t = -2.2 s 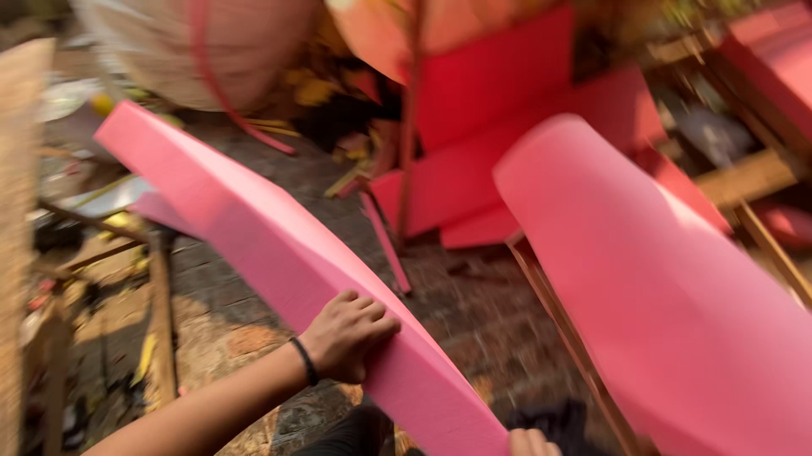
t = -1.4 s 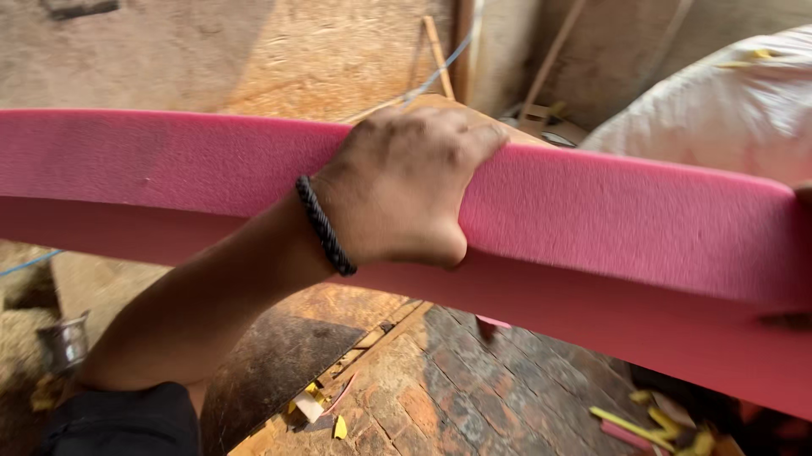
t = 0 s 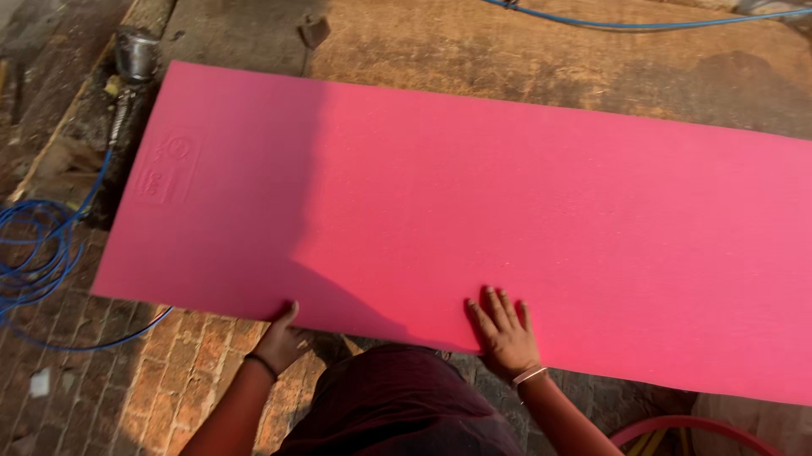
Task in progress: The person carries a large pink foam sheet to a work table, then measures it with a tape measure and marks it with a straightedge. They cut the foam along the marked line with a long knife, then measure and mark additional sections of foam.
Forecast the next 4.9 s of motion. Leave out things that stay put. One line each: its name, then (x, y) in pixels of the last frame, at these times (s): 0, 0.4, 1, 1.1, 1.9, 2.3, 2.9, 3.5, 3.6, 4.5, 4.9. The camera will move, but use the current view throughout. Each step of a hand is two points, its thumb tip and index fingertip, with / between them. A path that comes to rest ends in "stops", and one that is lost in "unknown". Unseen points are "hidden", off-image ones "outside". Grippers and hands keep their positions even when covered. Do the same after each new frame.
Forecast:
large pink foam sheet: (463, 228) (463, 163) (442, 180) stops
left hand: (304, 295)/(314, 313) (305, 234)/(309, 242) (182, 306)/(197, 303) (117, 327)/(135, 320) outside/(7, 303) outside outside outside outside outside outside
right hand: (474, 353)/(471, 297) (474, 294)/(477, 247) (232, 295)/(241, 270) (193, 302)/(201, 279) (153, 244)/(192, 248) outside/(3, 254) outside outside outside outside outside

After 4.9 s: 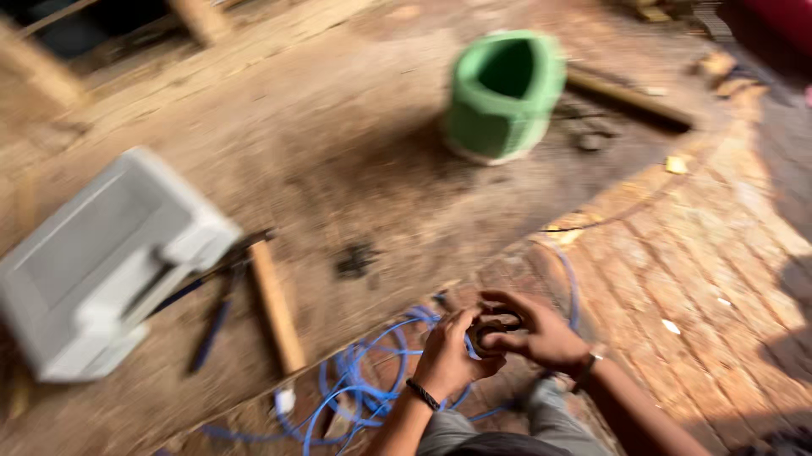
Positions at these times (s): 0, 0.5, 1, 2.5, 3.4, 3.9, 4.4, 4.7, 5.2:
large pink foam sheet: (777, 25) (777, 25) (777, 25) (777, 25) outside outside outside outside outside
tape measure: (488, 334) outside outside outside outside outside outside outside outside
left hand: (490, 354)/(477, 312) outside outside outside outside outside outside outside outside
right hand: (496, 338)/(489, 294) outside outside outside outside outside outside outside outside

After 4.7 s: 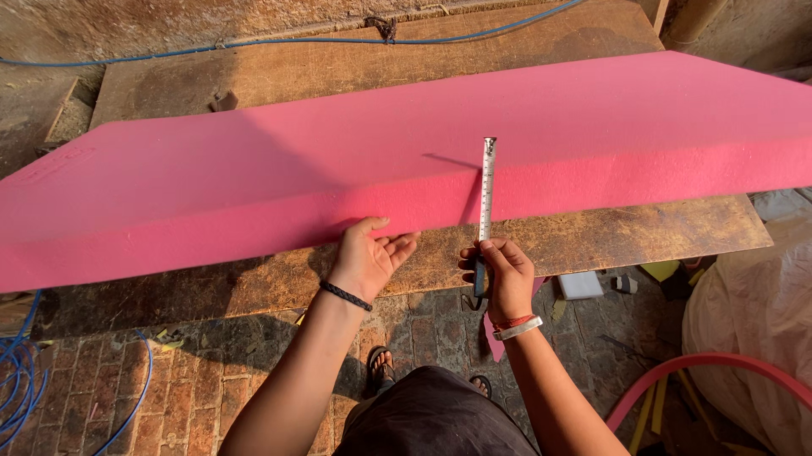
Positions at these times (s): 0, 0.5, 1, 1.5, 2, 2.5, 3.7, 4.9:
large pink foam sheet: (406, 158) (418, 200) (417, 221) stops
tape measure: (482, 276) (489, 301) (418, 308) (317, 322) (183, 351) (86, 315) (11, 296) (123, 406)
long flat metal blade: outside outside outside outside outside outside outside (93, 385)
left hand: (385, 223)/(395, 226) (414, 299)/(423, 303) (390, 272)/(396, 274) (278, 293)/(293, 291) (158, 334)/(165, 326) (56, 310)/(68, 308) (29, 268)/(18, 256) (99, 423)/(155, 404)
right hand: (487, 243)/(478, 246) (493, 269)/(481, 271) (406, 279)/(398, 288) (298, 295)/(289, 304) (164, 326)/(158, 332) (63, 297)/(57, 305) (7, 272)/(12, 277) (150, 380)/(151, 378)

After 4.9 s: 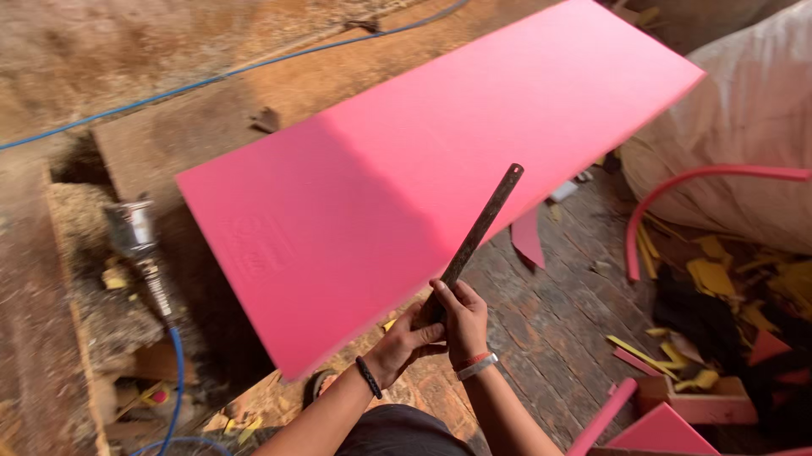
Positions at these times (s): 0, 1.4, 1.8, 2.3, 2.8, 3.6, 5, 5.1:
tape measure: (429, 317) (523, 146) (536, 123) (496, 132) (454, 142) (449, 148) (343, 220) (345, 220)
long flat metal blade: (472, 243) (588, 66) (580, 48) (691, 30) (654, 52) (584, 49) (487, 91) (484, 88)
left hand: (440, 320)/(446, 307) (526, 131)/(528, 141) (548, 116)/(528, 124) (417, 189)/(415, 190) (421, 179)/(417, 179) (426, 173)/(419, 176) (348, 224)/(345, 222) (349, 222)/(346, 221)
right hand: (441, 282)/(435, 286) (558, 132)/(554, 140) (556, 108)/(557, 111) (641, 65)/(641, 70) (609, 95)/(610, 98) (555, 103)/(550, 105) (490, 139)/(496, 138) (489, 137)/(496, 135)

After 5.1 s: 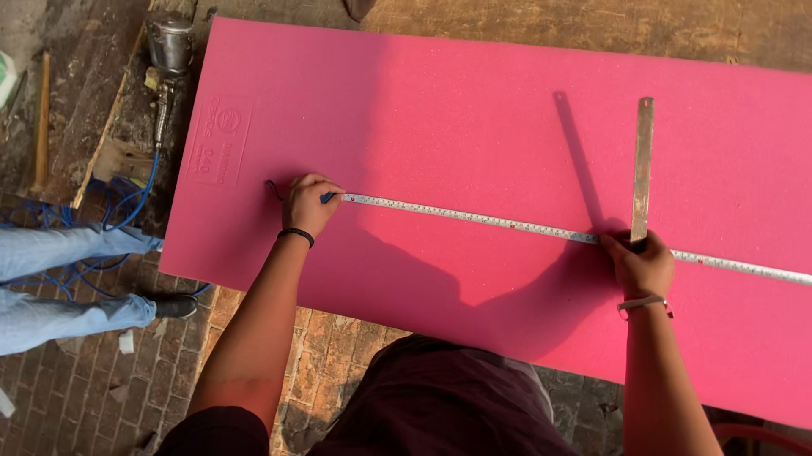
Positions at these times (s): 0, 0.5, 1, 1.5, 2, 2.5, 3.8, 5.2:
tape measure: (324, 196) (334, 205) (348, 216) (352, 217) (354, 216) (349, 231) (346, 257) (347, 251)
long flat metal blade: (641, 187) (548, 239) (391, 298) (364, 287) (367, 296) (390, 324) (371, 343) (368, 352)
left hand: (339, 196)/(339, 193) (348, 201)/(346, 199) (360, 212)/(358, 211) (363, 213)/(362, 210) (364, 214)/(364, 213) (361, 237)/(365, 236) (358, 264)/(362, 264) (356, 252)/(354, 251)
right hand: (605, 238)/(620, 242) (515, 268)/(523, 251) (379, 336)/(394, 313) (353, 328)/(366, 303) (351, 337)/(367, 316) (363, 363)/(384, 342) (344, 381)/(366, 358) (355, 376)/(374, 356)

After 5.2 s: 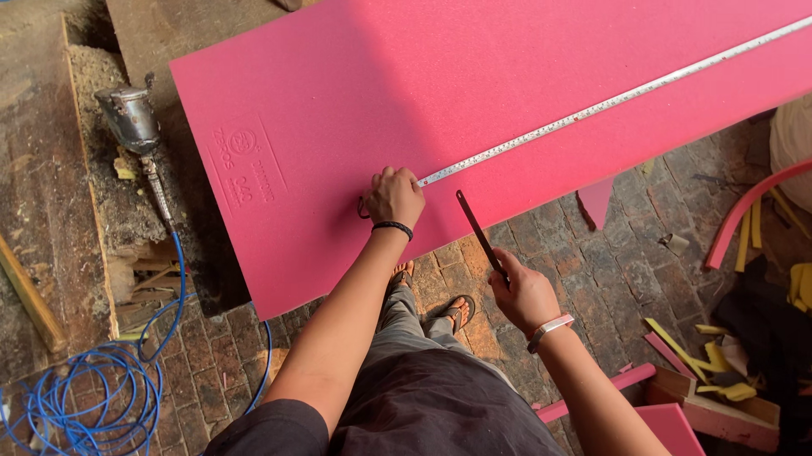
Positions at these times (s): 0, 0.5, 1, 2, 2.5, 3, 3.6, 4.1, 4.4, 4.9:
tape measure: (403, 190) (404, 191) (406, 191) (403, 191) (383, 97) (353, 54) (356, 71) stops
long flat metal blade: (487, 247) (456, 239) (455, 234) (450, 234) (461, 181) (433, 167) (414, 129) (407, 129) stops
left hand: (412, 185)/(410, 187) (413, 182)/(409, 185) (414, 186)/(410, 189) (412, 185)/(411, 188) (392, 92)/(395, 96) (360, 49)/(364, 53) (364, 66)/(361, 68) stops
right hand: (492, 272)/(494, 249) (462, 263)/(458, 234) (462, 260)/(456, 231) (461, 267)/(453, 236) (465, 195)/(462, 196) (424, 152)/(435, 143) (406, 116)/(402, 94) (399, 116)/(396, 96) stops

